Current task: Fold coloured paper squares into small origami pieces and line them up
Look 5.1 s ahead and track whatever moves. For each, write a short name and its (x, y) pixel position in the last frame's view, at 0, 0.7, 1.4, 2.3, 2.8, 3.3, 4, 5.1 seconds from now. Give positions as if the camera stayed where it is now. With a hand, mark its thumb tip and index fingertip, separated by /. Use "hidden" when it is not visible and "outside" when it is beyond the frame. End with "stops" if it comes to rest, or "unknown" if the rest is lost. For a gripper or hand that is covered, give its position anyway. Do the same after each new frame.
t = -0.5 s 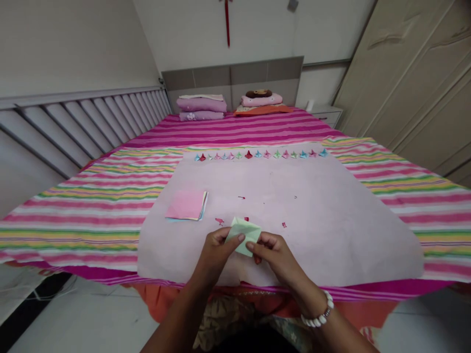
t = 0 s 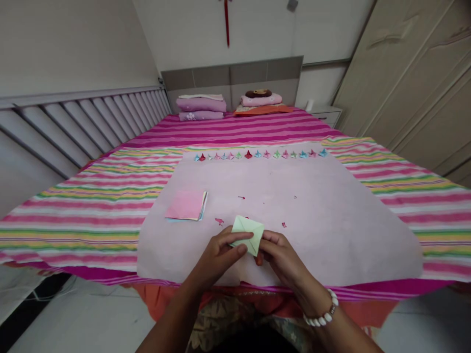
light green origami paper: (247, 234) (248, 230) (248, 223) (256, 235) (252, 236) (253, 245) (252, 249) (253, 232)
left hand: (247, 244)/(255, 235) (248, 235)/(233, 214) (249, 230)/(252, 229) (247, 234)/(257, 241) (249, 239)/(252, 231) (248, 239)/(255, 235) (254, 246)/(251, 235) (255, 239)/(255, 249)
right hand: (253, 240)/(251, 247) (247, 242)/(248, 244) (248, 241)/(249, 241) (261, 236)/(264, 237) (257, 236)/(261, 239) (258, 239)/(258, 235) (257, 243)/(256, 242) (259, 232)/(261, 238)

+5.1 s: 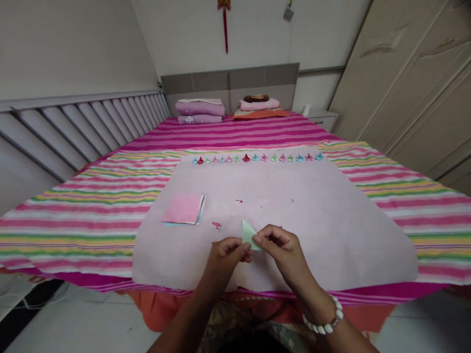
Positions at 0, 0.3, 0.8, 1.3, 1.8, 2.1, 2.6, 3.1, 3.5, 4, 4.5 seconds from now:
light green origami paper: (249, 236) (255, 250) (253, 246) (251, 236) (246, 239) (245, 239) (243, 237) (245, 234) (249, 242) stops
left hand: (251, 244)/(252, 254) (249, 249)/(249, 260) (248, 247)/(248, 257) (253, 242)/(241, 224) (248, 240)/(253, 235) (248, 241)/(249, 228) (246, 241)/(254, 232) (244, 241)/(247, 225) (246, 244)/(250, 225) (249, 244)/(246, 223) (244, 246)/(245, 227)
right hand: (255, 236)/(257, 243) (256, 234)/(257, 247) (252, 244)/(254, 247) (256, 239)/(251, 244) (255, 240)/(250, 243) (257, 241)/(249, 242) (256, 242)/(246, 240) (256, 244)/(247, 236) (262, 240)/(252, 237) (261, 242)/(253, 239) (262, 240)/(253, 232)

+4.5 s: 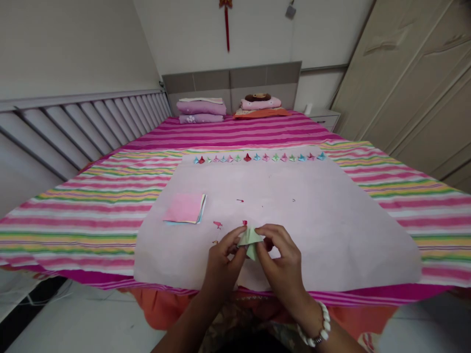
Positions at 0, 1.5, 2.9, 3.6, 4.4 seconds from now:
light green origami paper: (251, 240) (238, 252) (245, 239) (243, 248) (252, 248)
left hand: (245, 246)/(246, 227) (240, 251)/(237, 246) (241, 246)/(234, 227) (244, 246)/(240, 232) (241, 245)/(238, 240)
right hand: (263, 240)/(254, 232) (260, 264)/(255, 248) (248, 247)/(244, 247) (249, 244)/(242, 240) (255, 243)/(252, 241)

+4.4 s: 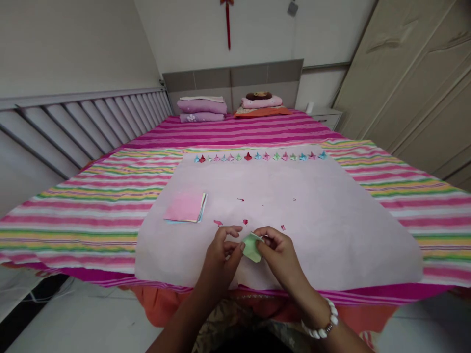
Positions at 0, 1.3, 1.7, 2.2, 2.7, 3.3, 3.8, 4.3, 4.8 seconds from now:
light green origami paper: (252, 247) (244, 243) (245, 245) (249, 235) (248, 235) (248, 239) stops
left hand: (241, 244)/(239, 239) (247, 233)/(246, 241) (243, 228)/(239, 247) (243, 240)/(240, 230) (245, 241)/(243, 236) (246, 240)/(245, 236) (248, 245)/(246, 240) (243, 240)/(251, 242) (250, 244)/(240, 223)
right hand: (255, 242)/(253, 240) (245, 245)/(250, 258) (240, 252)/(246, 267) (247, 243)/(251, 259) (245, 245)/(250, 259) (254, 241)/(254, 228) (252, 244)/(252, 239) (256, 246)/(254, 242) (251, 244)/(252, 235)

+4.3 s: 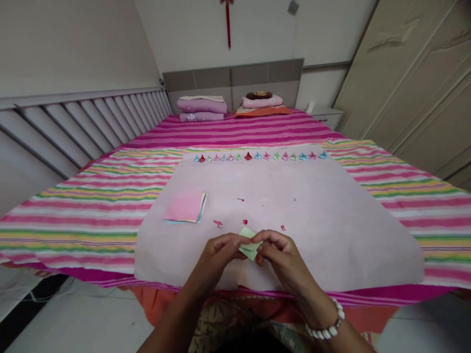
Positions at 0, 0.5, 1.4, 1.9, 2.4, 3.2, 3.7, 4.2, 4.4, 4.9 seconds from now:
left hand: (243, 241)/(250, 243) (250, 245)/(239, 223) (248, 247)/(250, 236) (247, 244)/(249, 243) (249, 245)/(254, 245) (256, 246)/(256, 251) (248, 241)/(254, 243) (246, 244)/(244, 244) (247, 244)/(244, 244) (249, 248)/(243, 247)
right hand: (255, 247)/(254, 243) (250, 245)/(252, 236) (253, 243)/(257, 225) (251, 244)/(252, 233) (252, 244)/(255, 250) (256, 237)/(258, 244) (255, 236)/(257, 247) (254, 237)/(257, 248) (254, 238)/(254, 245) (256, 242)/(253, 238)

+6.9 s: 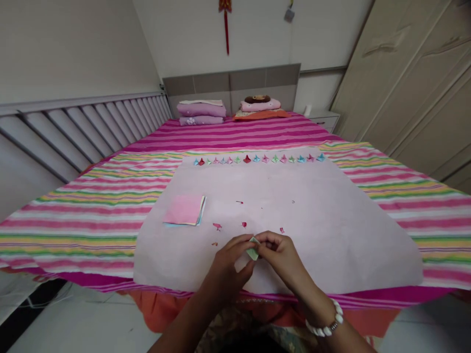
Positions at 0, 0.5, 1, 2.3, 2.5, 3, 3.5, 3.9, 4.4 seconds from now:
light green origami paper: (253, 249) (250, 242) (248, 251) (249, 241) stops
left hand: (251, 259)/(260, 244) (247, 244)/(243, 241) (248, 241)/(245, 251) (248, 245)/(242, 243) (249, 245)/(245, 245) (246, 244)/(246, 247) (251, 246)/(242, 242) (251, 246)/(250, 247) (246, 241)/(247, 252)
right hand: (252, 245)/(252, 244) (246, 254)/(249, 250) (241, 253)/(247, 263) (250, 247)/(253, 239) (250, 245)/(252, 241) (253, 247)/(254, 244) (250, 246)/(251, 239) (248, 246)/(251, 246) (252, 243)/(254, 246)

